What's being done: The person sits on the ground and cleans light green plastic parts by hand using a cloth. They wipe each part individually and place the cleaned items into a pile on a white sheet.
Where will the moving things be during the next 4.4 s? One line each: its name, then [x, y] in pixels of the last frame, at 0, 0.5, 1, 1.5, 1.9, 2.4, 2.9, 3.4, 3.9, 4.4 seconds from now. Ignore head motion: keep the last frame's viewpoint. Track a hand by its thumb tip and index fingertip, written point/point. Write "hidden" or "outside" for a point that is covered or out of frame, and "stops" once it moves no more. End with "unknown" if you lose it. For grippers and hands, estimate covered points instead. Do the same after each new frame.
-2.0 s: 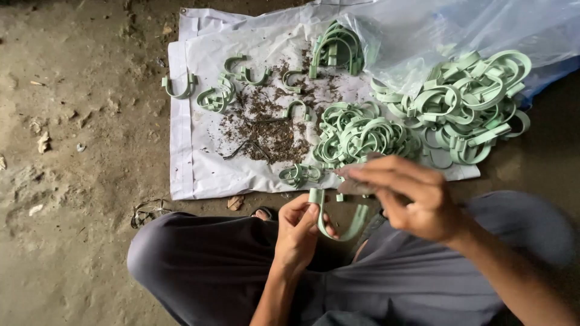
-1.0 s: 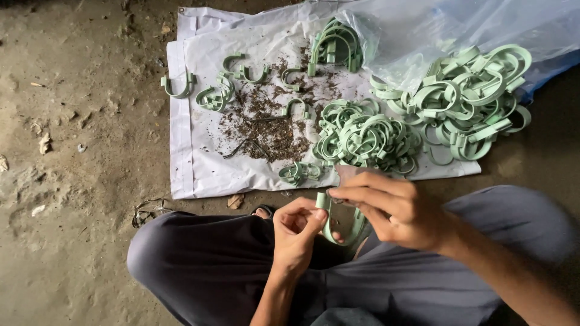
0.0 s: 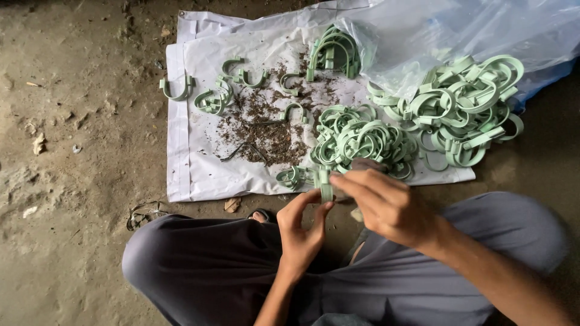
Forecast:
light green U-shaped plastic clamp: [326, 190] [326, 189] [335, 195] [344, 205] [336, 197] [329, 185] [343, 192] [333, 189] [350, 189] [356, 211]
brownish-grey cloth rag: [364, 172] [355, 179] [357, 199] [361, 193] [363, 195] [356, 182] [372, 171] [361, 185] [380, 182] [389, 172]
left hand: [329, 201]/[324, 194] [330, 205]/[327, 204] [335, 212]/[332, 204] [319, 227]/[326, 191] [335, 229]/[334, 220] [333, 217]/[324, 202] [344, 222]/[339, 207] [329, 214]/[337, 214] [333, 219]/[343, 221] [338, 225]/[342, 233]
right hand: [354, 188]/[336, 175] [363, 168]/[341, 164] [348, 188]/[328, 169] [365, 169]/[344, 169] [355, 176]/[340, 156] [342, 214]/[335, 201] [361, 190]/[359, 182] [346, 219]/[340, 211] [357, 219]/[355, 213] [368, 208]/[363, 198]

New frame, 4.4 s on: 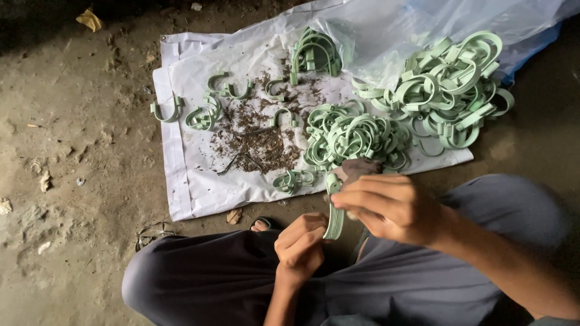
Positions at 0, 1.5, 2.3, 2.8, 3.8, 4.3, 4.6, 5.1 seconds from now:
light green U-shaped plastic clamp: [335, 212] [304, 185] [317, 194] [310, 191] [350, 185] [406, 134] [365, 117] [350, 125]
brownish-grey cloth rag: [359, 170] [338, 198] [359, 157] [332, 192] [357, 224] [368, 242] [366, 243] [357, 237]
left hand: [319, 229]/[325, 236] [308, 211]/[313, 217] [316, 217]/[320, 227] [298, 220]/[306, 224] [360, 239]/[333, 189] [388, 251]/[373, 254] [401, 258]/[377, 265] [392, 247]/[371, 252]
right hand: [344, 209]/[336, 199] [330, 194]/[332, 176] [337, 169]/[318, 168] [319, 204]/[306, 194] [346, 218]/[343, 219] [399, 151]/[396, 146] [365, 128]/[365, 121] [345, 142]/[349, 131]

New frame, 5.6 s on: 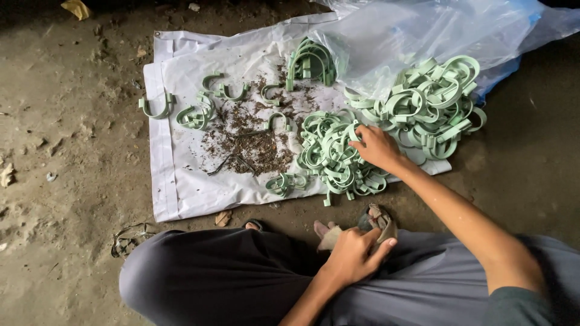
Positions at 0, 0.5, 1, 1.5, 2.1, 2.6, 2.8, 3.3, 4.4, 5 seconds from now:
brownish-grey cloth rag: [358, 235] [363, 208] [358, 214] [400, 234] [407, 228] [396, 214] [363, 206] [342, 192] [346, 182] [355, 184]
light green U-shaped plastic clamp: [157, 110] [157, 110] [157, 110] [157, 110] [165, 131] [216, 129] [309, 223] [332, 191] [314, 186] [333, 194]
left hand: [392, 242]/[370, 249] [375, 232]/[363, 238] [320, 269]/[317, 234] [163, 173]/[157, 157] [151, 145]/[152, 133] [195, 151]/[209, 148] [301, 237]/[298, 228] [319, 226]/[319, 202] [297, 222]/[301, 202] [345, 226]/[327, 223]
right hand: [350, 144]/[357, 141] [371, 211]/[359, 204] [386, 227]/[368, 163] [433, 175]/[420, 172] [381, 233]/[353, 226] [400, 245]/[330, 204] [331, 243]/[338, 201] [343, 178]/[326, 168] [329, 204]/[319, 161] [338, 177]/[340, 176]

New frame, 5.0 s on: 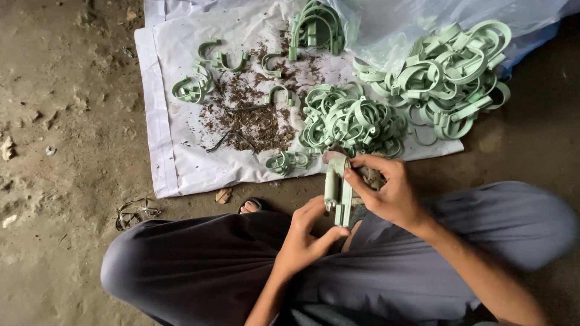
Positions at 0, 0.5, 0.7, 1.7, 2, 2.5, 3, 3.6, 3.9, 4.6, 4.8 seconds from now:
brownish-grey cloth rag: [364, 181] [358, 183] [355, 188] [344, 207] [342, 207] [342, 210] [343, 219] [346, 205] [365, 174] [362, 163] [353, 173]
light green U-shaped plastic clamp: [340, 188] [319, 181] [319, 183] [315, 187] [313, 186] [311, 180] [317, 179] [327, 193] [330, 200] [316, 194] [313, 183]
left hand: [352, 227]/[332, 222] [331, 218]/[325, 210] [332, 220]/[325, 211] [335, 231]/[325, 215] [331, 229]/[322, 219] [330, 221]/[321, 215] [330, 220]/[322, 213] [335, 222]/[330, 221] [331, 223]/[328, 223] [307, 212]/[317, 218] [300, 211]/[311, 213]
right hand: [347, 173]/[349, 171] [359, 198]/[351, 182] [350, 201]/[343, 206] [341, 212]/[324, 202] [353, 190]/[328, 184] [339, 191]/[324, 182] [342, 195]/[322, 188] [355, 177]/[329, 171] [348, 176]/[332, 168] [342, 176]/[322, 177] [347, 198]/[316, 192]

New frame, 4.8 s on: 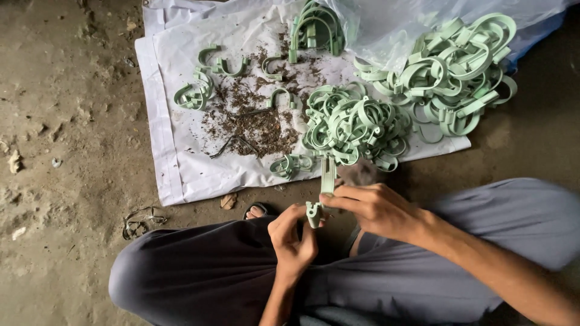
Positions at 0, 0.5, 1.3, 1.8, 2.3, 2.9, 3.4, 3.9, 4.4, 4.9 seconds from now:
brownish-grey cloth rag: [361, 175] [360, 169] [370, 180] [357, 199] [351, 197] [366, 181] [351, 197] [357, 189] [361, 189] [354, 193]
light green U-shaped plastic clamp: [324, 192] [325, 192] [335, 220] [330, 224] [334, 224] [329, 220] [331, 219] [326, 207] [340, 204] [327, 198]
left hand: [308, 215]/[319, 217] [306, 216]/[322, 215] [320, 222]/[321, 207] [324, 215]/[321, 210] [327, 216]/[321, 209] [322, 218]/[318, 212] [325, 215]/[320, 207] [324, 216]/[325, 200] [333, 218]/[335, 213] [331, 219]/[327, 216]
right hand: [355, 200]/[323, 195] [350, 190]/[327, 191] [388, 161]/[365, 150] [341, 201]/[321, 188] [344, 186]/[324, 183] [343, 198]/[330, 193] [358, 202]/[339, 195] [341, 208]/[329, 193] [368, 180]/[350, 169] [338, 193]/[348, 163]

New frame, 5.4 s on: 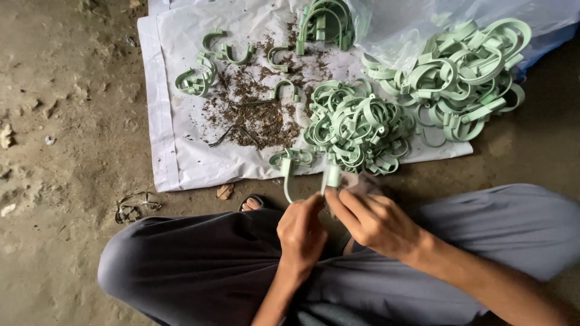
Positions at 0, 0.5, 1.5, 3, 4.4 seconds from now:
brownish-grey cloth rag: [361, 187] [364, 185] [365, 188] [380, 184] [363, 222]
light green U-shaped plastic clamp: [313, 186] [335, 193] [331, 187] [340, 199] [340, 216]
left hand: [309, 206]/[322, 197] [338, 217]/[335, 206] [319, 215]/[323, 206] [328, 229]/[326, 218] [324, 193]/[354, 185]
right hand: [347, 199]/[329, 190] [366, 189]/[349, 178] [347, 216]/[334, 209] [399, 165]/[379, 156] [334, 238]/[330, 233]

